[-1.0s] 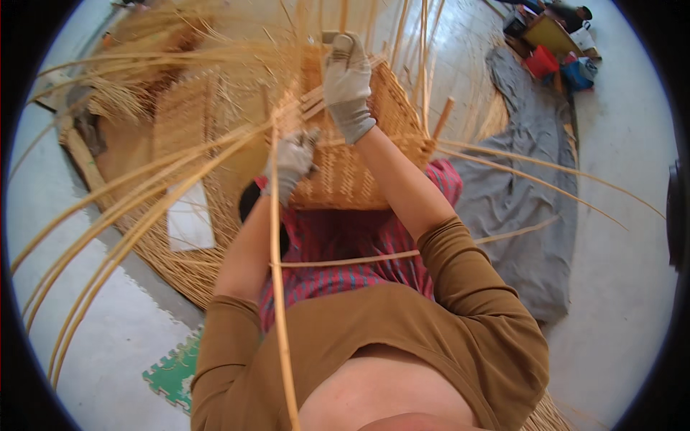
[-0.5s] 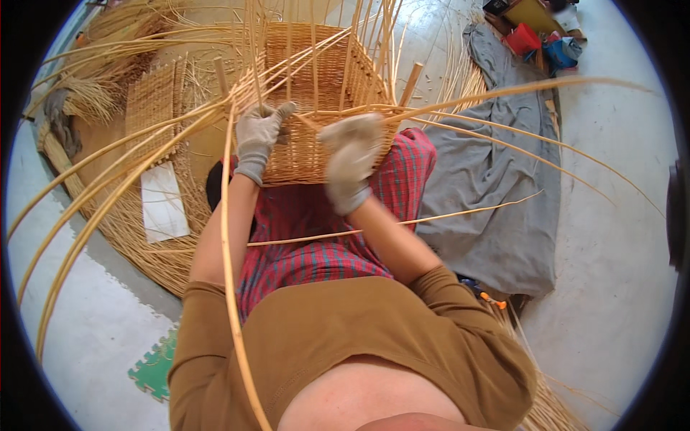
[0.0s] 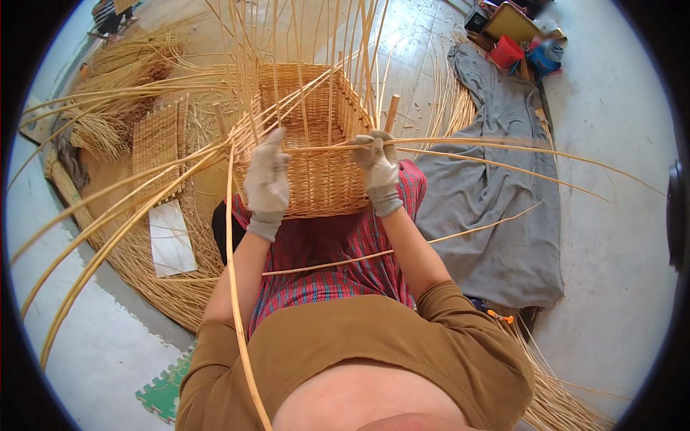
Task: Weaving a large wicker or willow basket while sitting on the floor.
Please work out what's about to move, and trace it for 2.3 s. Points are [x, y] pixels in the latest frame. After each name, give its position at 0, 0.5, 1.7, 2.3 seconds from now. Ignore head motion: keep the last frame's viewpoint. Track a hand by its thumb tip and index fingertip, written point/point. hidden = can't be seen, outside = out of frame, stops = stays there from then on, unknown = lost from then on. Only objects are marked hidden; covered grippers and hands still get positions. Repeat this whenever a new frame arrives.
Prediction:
long willow weaving rod: [501, 147] [518, 147] [507, 153] [513, 154]
long willow weaving rod: [275, 70] [310, 22] [493, 146] [488, 150]
left hand: [277, 144]/[271, 128] [316, 132]/[314, 150] [339, 129]/[335, 117] [371, 135]/[364, 141]
right hand: [374, 138]/[365, 137] [313, 45]/[319, 33] [474, 130]/[464, 127] [427, 105]/[436, 95]

